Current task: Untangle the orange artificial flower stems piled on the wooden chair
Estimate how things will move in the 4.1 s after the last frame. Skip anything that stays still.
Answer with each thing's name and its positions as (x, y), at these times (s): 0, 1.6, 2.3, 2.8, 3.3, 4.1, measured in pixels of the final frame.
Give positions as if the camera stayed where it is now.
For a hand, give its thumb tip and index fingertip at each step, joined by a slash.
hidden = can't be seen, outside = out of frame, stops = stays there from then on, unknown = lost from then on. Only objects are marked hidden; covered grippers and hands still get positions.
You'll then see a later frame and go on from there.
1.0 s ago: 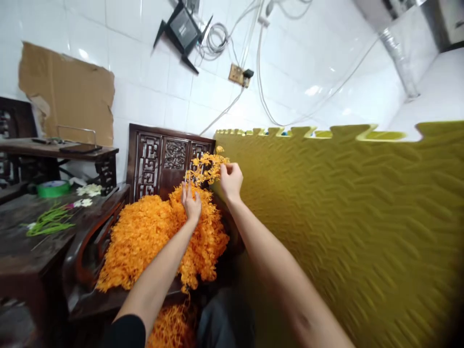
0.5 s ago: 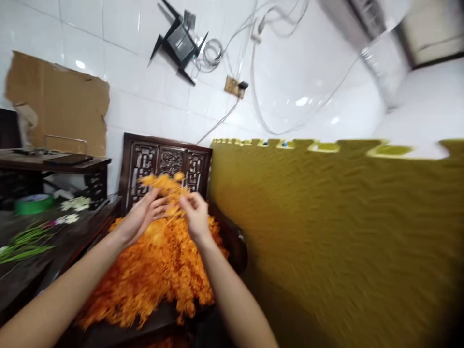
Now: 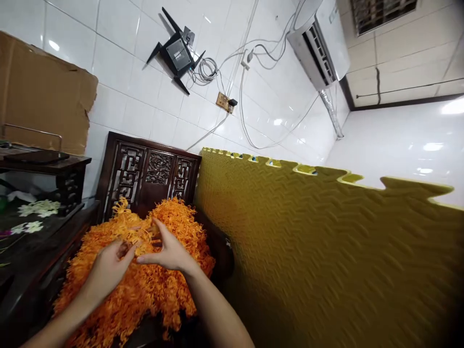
orange artificial flower stem: (132, 230) (121, 313) (141, 299) (146, 290) (120, 295) (113, 313)
left hand: (141, 243)/(129, 252) (124, 282)/(109, 310) (140, 308)/(113, 333) (142, 294)/(119, 319) (125, 279)/(109, 307) (126, 294)/(103, 317)
right hand: (142, 272)/(149, 219) (144, 259)/(142, 271) (155, 253)/(169, 266) (163, 241)/(171, 258) (149, 279)/(149, 260) (149, 264)/(153, 278)

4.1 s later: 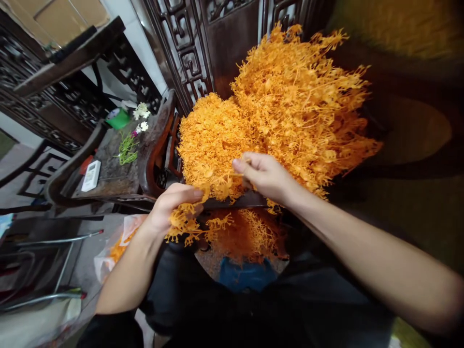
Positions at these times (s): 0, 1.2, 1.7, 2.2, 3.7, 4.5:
orange artificial flower stem: (199, 205) (218, 204) (212, 197) (207, 207) (208, 185) (214, 179)
left hand: (207, 191)/(192, 207) (227, 186)/(208, 206) (214, 178)/(204, 199) (216, 178)/(202, 199) (200, 149)/(215, 141) (215, 160)/(218, 174)
right hand: (229, 159)/(242, 172) (218, 177)/(227, 183) (248, 137)/(247, 134) (262, 102)/(261, 125) (202, 165)/(203, 147) (250, 114)/(259, 124)

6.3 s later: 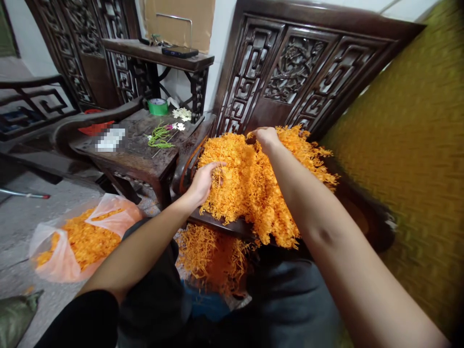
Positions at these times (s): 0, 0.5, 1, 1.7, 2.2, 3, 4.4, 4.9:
orange artificial flower stem: (220, 176) (229, 176) (221, 168) (242, 175) (244, 177) (252, 200) (231, 184) (224, 174)
left hand: (217, 163)/(228, 163) (235, 176)/(236, 164) (224, 165)/(226, 158) (242, 165)/(240, 159) (251, 166)/(249, 166) (271, 195)/(249, 181) (234, 199)/(228, 192) (232, 193)/(224, 184)
right hand: (250, 133)/(252, 132) (254, 134)/(250, 135) (281, 173)/(283, 176) (275, 165)/(273, 177) (269, 161)/(270, 172) (300, 159)/(298, 168) (259, 170)/(257, 173) (272, 161)/(273, 173)

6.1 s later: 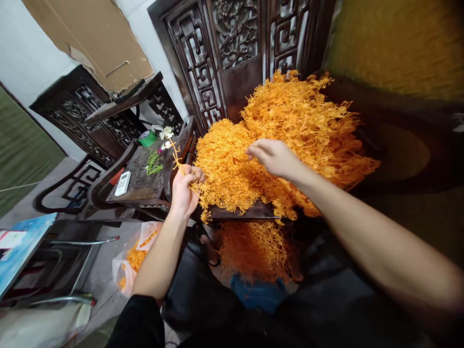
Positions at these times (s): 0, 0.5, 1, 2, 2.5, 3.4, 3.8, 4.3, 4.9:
orange artificial flower stem: (190, 182) (187, 179) (203, 184) (205, 179) (191, 182) (204, 179) (193, 170) (189, 170) (174, 182)
left hand: (200, 177)/(187, 175) (200, 174)/(184, 174) (218, 173)/(201, 178) (198, 163)/(214, 153) (186, 160)/(190, 153) (210, 165)/(219, 166) (187, 158)/(192, 164) (176, 161)/(180, 168) (156, 162)/(157, 176)
right hand: (245, 152)/(243, 159) (242, 170)/(248, 177) (225, 184)/(231, 189) (214, 187)/(207, 180) (213, 197)/(216, 198) (214, 181)/(212, 177) (214, 188)/(213, 191) (213, 178)/(217, 186) (243, 139)/(248, 150)

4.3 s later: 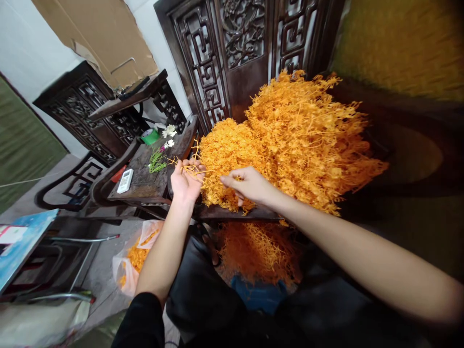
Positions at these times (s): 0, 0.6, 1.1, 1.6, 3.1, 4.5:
orange artificial flower stem: (194, 169) (178, 180) (190, 179) (186, 172) (173, 165) (168, 179)
left hand: (181, 159)/(185, 167) (161, 159)/(162, 174) (175, 157)/(178, 176) (171, 159)/(174, 171) (144, 147)/(163, 165) (149, 153)/(155, 174)
right hand: (219, 177)/(222, 186) (251, 139)/(256, 150) (214, 185)/(210, 176) (221, 208)/(219, 213) (210, 226)/(230, 237) (222, 159)/(224, 159)

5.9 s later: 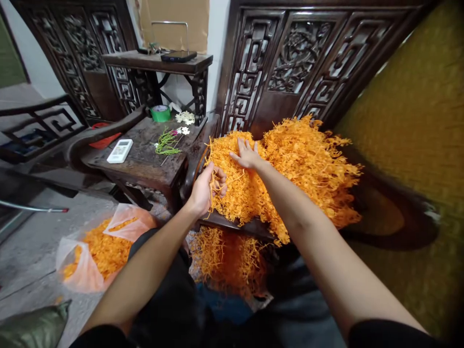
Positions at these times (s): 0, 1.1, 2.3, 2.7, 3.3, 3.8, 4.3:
orange artificial flower stem: hidden hidden (362, 119) (252, 161) (232, 168) (236, 167) (253, 178)
left hand: (215, 162)/(223, 176) (277, 263)/(277, 269) (355, 147)/(362, 127) (272, 177)/(272, 162) (261, 183)/(263, 169) (256, 174)/(256, 168) (273, 191)/(259, 173)
right hand: (231, 153)/(239, 138) (338, 184)/(343, 178) (384, 191)/(450, 172) unknown

